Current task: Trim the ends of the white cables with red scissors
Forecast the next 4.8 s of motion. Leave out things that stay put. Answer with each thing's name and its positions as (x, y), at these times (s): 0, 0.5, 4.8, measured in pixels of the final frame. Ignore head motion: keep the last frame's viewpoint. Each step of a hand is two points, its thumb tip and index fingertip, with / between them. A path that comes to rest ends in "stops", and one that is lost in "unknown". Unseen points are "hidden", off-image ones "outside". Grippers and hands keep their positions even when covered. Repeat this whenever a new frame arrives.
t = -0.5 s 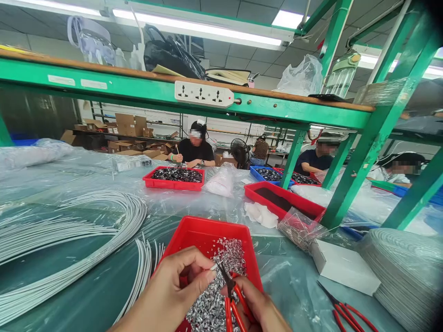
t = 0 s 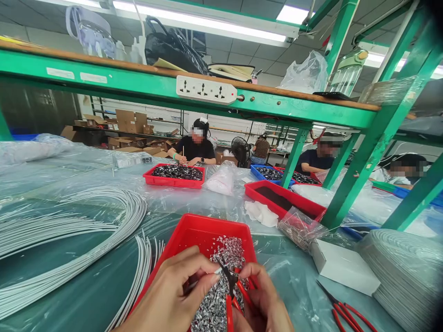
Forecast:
single white cable: (216, 272) (215, 263) (217, 272)

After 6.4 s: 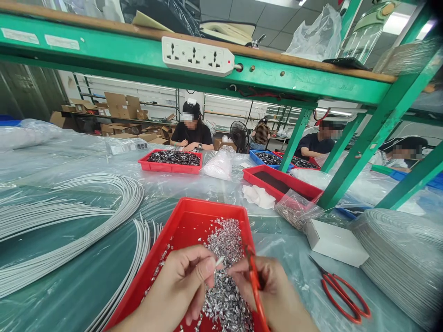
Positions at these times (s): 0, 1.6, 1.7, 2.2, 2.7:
red-handled scissors: (254, 279) (233, 275) (234, 277) (258, 267) (261, 268)
single white cable: (218, 263) (216, 256) (216, 255) (226, 267) (227, 273)
left hand: (223, 257)/(213, 284) (219, 253)/(217, 264) (220, 258)/(218, 269) (227, 267)/(222, 285) (228, 273)/(226, 285)
right hand: (228, 273)/(229, 276) (235, 294)/(227, 267) (238, 274)/(235, 254) (231, 268)/(231, 269) (232, 267)/(236, 276)

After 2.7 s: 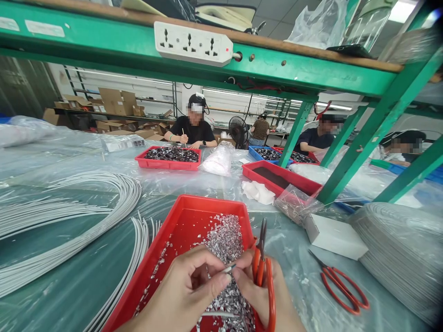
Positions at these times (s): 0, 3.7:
red-handled scissors: (262, 265) (255, 247)
left hand: (228, 271)/(225, 283) (86, 316)/(109, 281)
right hand: (232, 264)/(235, 273) (239, 240)/(244, 255)

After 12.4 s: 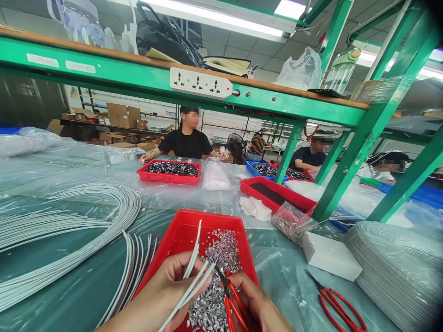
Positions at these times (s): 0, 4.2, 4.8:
red-handled scissors: (230, 295) hidden outside
small bunch of white cables: (190, 288) outside outside
left hand: (214, 270)/(203, 284) outside outside

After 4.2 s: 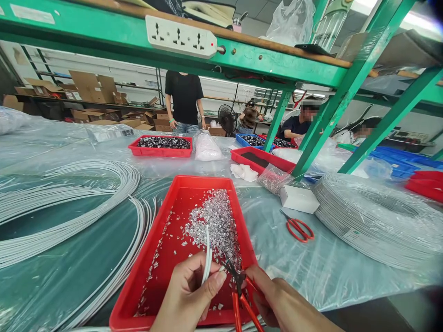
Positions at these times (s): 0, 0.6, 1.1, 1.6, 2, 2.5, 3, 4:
red-handled scissors: hidden (245, 289) (257, 277) (255, 262) (243, 254) (241, 259) (240, 261) (250, 274)
left hand: (228, 267)/(219, 279) (227, 265)/(219, 276) (223, 271)/(222, 284) (224, 269)/(216, 285) (223, 270)/(218, 282) (226, 275)/(220, 284) (226, 275)/(218, 285) (220, 272)/(221, 286)

